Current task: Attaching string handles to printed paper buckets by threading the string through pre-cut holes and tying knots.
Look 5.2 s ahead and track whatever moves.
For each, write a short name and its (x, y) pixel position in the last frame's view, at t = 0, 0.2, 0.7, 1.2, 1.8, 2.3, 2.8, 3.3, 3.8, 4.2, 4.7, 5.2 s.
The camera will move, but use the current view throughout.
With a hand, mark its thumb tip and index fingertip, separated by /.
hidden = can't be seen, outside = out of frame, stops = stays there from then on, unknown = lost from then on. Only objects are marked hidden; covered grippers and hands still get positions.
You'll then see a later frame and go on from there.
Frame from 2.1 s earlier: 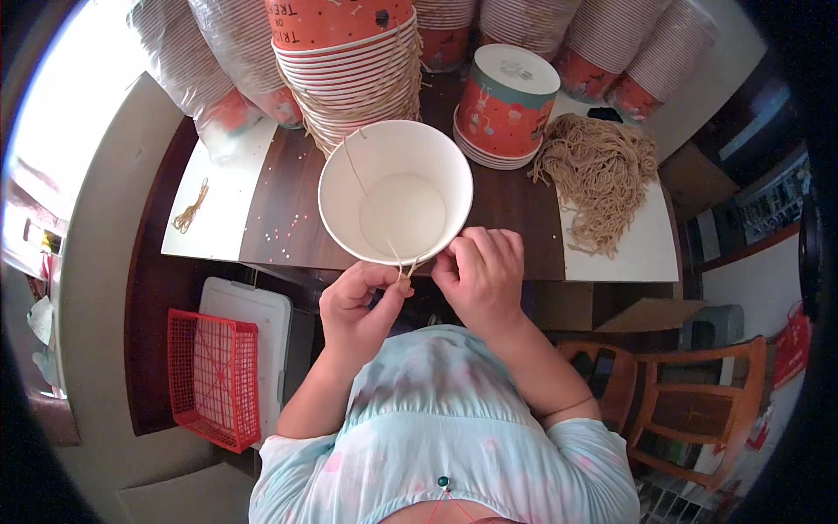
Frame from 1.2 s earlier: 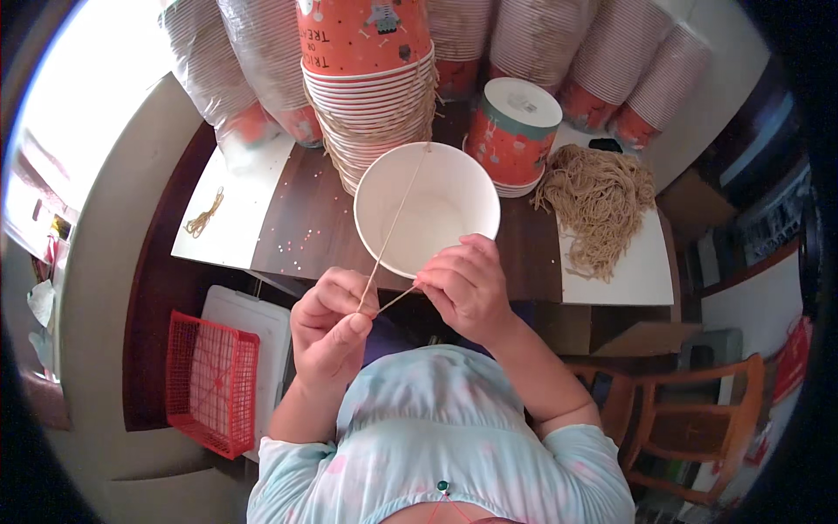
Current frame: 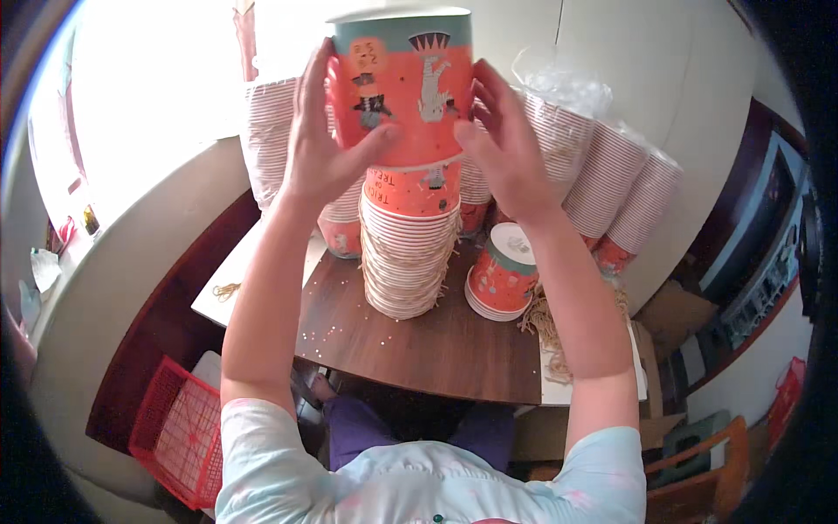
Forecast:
orange printed paper bucket: (401, 89) (423, 123) (421, 161) stops
orange printed paper bucket: (504, 265) (504, 265) (510, 264) (535, 229) (478, 329) (461, 330) (467, 325) stops
tan string: hidden hidden hidden hidden hidden hidden (584, 248) (594, 261) (553, 280) (486, 364) (481, 381) (471, 400)
short stack of orange paper buckets: (498, 296) (498, 296) (498, 296) (494, 294) (491, 261) stops
left hand: (398, 134)/(326, 53) (425, 152)/(376, 92) (455, 310)/(448, 272) (471, 300)/(472, 300) (478, 378)/(458, 363) (453, 373)/(436, 363) (495, 288)/(494, 267) (531, 286)/(533, 281) (492, 316)/(497, 334) (495, 352)/(484, 375) (468, 341)/(473, 364) (463, 395)/(463, 393)
right hand: (454, 135)/(477, 76) (446, 150)/(472, 109) (511, 277)/(525, 258) (548, 228)/(567, 219) (511, 357)/(499, 354) (556, 292)/(555, 288) (586, 224)/(584, 229) (600, 225)/(598, 228) (588, 265)/(589, 268) (492, 366)/(481, 317) (486, 352)/(485, 341) (477, 389)/(473, 384)

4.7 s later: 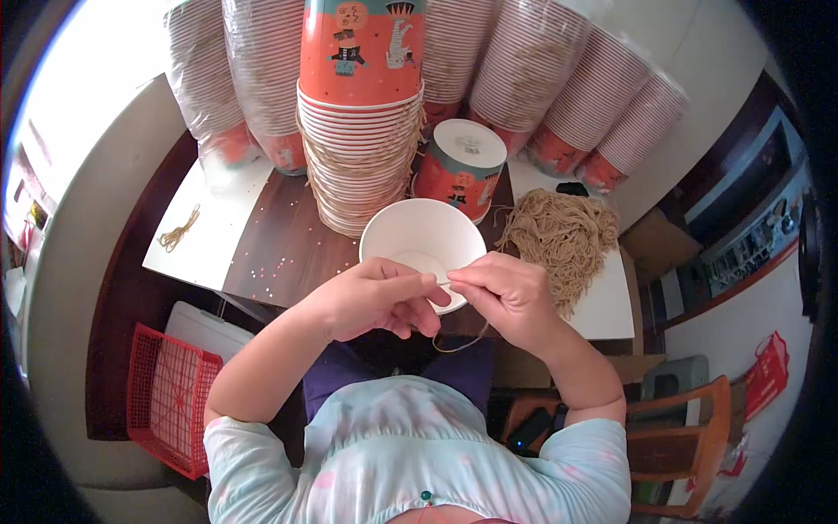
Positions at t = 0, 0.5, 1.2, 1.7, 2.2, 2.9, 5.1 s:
orange printed paper bucket: (422, 249) (422, 249) (422, 280) (422, 276) (433, 289) (438, 290) (427, 255)
tan string: (452, 327) (441, 355) (457, 343) (463, 336) (489, 267) (488, 265) (401, 314)
left hand: (432, 276)/(442, 304) (430, 349)/(430, 345) (366, 251)/(359, 215) (356, 266)/(362, 252) (361, 261)/(372, 259) (371, 264)/(379, 259) (379, 295)/(388, 298)
right hand: (458, 290)/(455, 276) (448, 339)/(442, 332) (444, 242)/(448, 238) (460, 251)/(465, 247) (395, 262)/(401, 264) (391, 261)/(394, 263) (428, 332)/(433, 302)

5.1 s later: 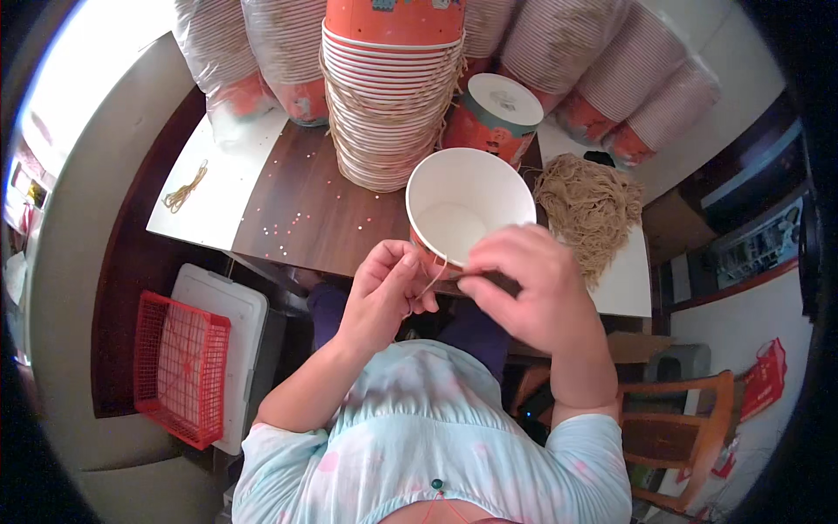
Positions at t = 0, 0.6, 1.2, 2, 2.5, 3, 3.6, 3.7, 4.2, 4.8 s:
orange printed paper bucket: (470, 212) (472, 215) (471, 219) (418, 200) (413, 204) (414, 204) (390, 202) (392, 202) (407, 210) (461, 199)
tan string: (435, 276) (434, 279) (434, 274) (421, 269) (419, 271) (419, 273) (413, 277) (417, 278) (430, 304) (443, 262)
left hand: (409, 255)/(419, 259) (434, 292)/(422, 250) (416, 283)/(420, 252) (413, 281)/(391, 258) (412, 289)/(409, 276) (406, 289)/(410, 283) (404, 303)/(408, 301) (407, 314)/(409, 312) (393, 353)/(402, 333) (435, 233)/(424, 247)
right hand: (466, 299)/(473, 266) (454, 292)/(460, 285) (453, 301)/(451, 292) (431, 275)/(418, 270) (427, 274)/(417, 270) (432, 268)/(421, 269) (433, 293)/(438, 258) (425, 302)/(419, 277) (455, 277)/(454, 270) (476, 256)/(471, 164)

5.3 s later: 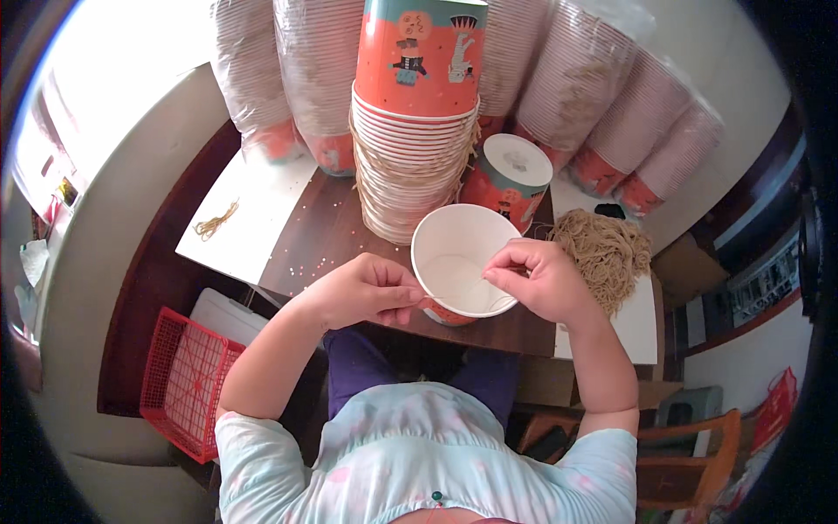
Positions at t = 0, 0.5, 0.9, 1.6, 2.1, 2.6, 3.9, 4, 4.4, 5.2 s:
orange printed paper bucket: (465, 262) (465, 262) (465, 262) (448, 285) (457, 301) (458, 308) (491, 305) (490, 305) (492, 308) (467, 278)
tan string: (458, 262) (437, 270) (445, 286) (481, 307) (488, 319) (489, 317) (481, 326) (482, 326) (480, 324) (445, 305)
left hand: (423, 291)/(422, 308) (436, 266)/(445, 280) (434, 292)/(435, 298) (407, 243)/(417, 229) (416, 249)/(425, 244) (431, 251)/(422, 249) (425, 273)/(432, 270) (427, 274)/(435, 269) (429, 285)/(435, 278) (409, 296)/(417, 299)
right hand: (490, 280)/(488, 271) (448, 283)/(443, 265) (454, 296)/(455, 288) (489, 253)/(491, 250) (499, 265)/(499, 262) (494, 264)/(496, 258) (454, 275)/(456, 279) (452, 274)/(454, 279) (445, 281)/(446, 286) (475, 316)/(475, 303)

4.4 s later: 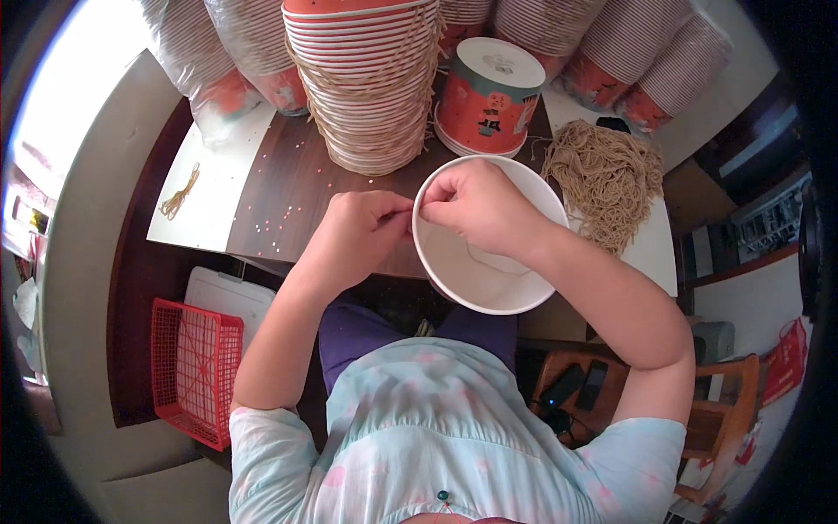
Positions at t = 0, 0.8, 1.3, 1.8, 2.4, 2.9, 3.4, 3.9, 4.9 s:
orange printed paper bucket: (488, 237) (440, 195) (430, 213) (430, 213) (430, 213) (430, 213) (370, 214) (349, 241) (370, 241)
tan string: (477, 258) (426, 239) (396, 233) (382, 213) (400, 229) (361, 227) (419, 183) (335, 226) (359, 226)
left hand: (407, 217)/(414, 207) (378, 233)/(387, 235) (378, 249)/(389, 244) (371, 231)/(385, 227) (378, 221)/(385, 164) (297, 166)/(296, 144) (343, 254)/(366, 253) (321, 243)/(339, 232) (368, 265)/(372, 264)
right hand: (427, 209)/(430, 215) (467, 250)/(465, 232) (434, 204)/(435, 193) (417, 256)/(393, 216) (406, 244)/(389, 217) (386, 237)/(388, 234) (369, 265)/(377, 258) (348, 231)/(347, 241) (359, 260)/(351, 247)

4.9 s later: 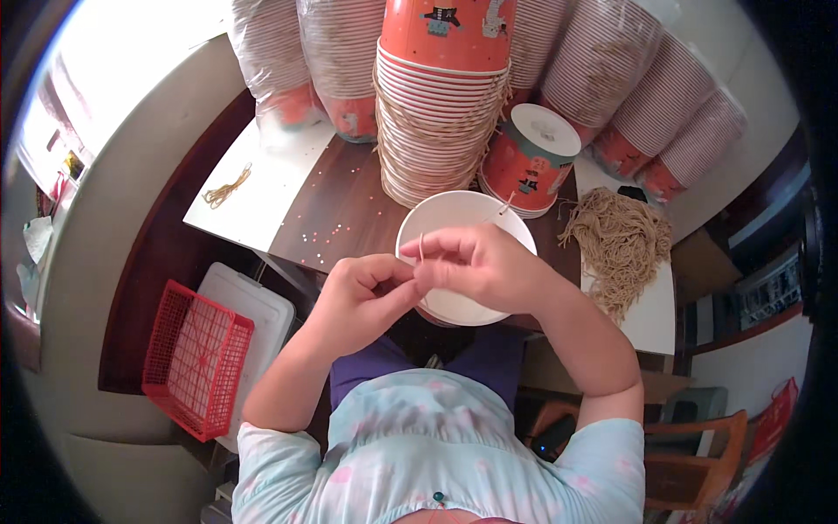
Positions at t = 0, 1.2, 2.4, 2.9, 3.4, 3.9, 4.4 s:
orange printed paper bucket: (465, 257) (386, 253) (372, 244) (362, 254) stops
tan string: (422, 252) (374, 293) (374, 290) (362, 298) (359, 284) (368, 297) (367, 296)
left hand: (424, 285)/(424, 286) (376, 316)/(387, 315) (383, 326)/(385, 320) (362, 325)/(368, 320) (370, 328)/(367, 320) (377, 321)/(376, 316) (377, 323)/(374, 316)
right hand: (421, 279)/(410, 268) (405, 322)/(395, 325) (396, 318)/(396, 307) (391, 324)/(371, 322) (399, 315)/(381, 311) (400, 314)/(387, 309) (401, 316)/(390, 313)

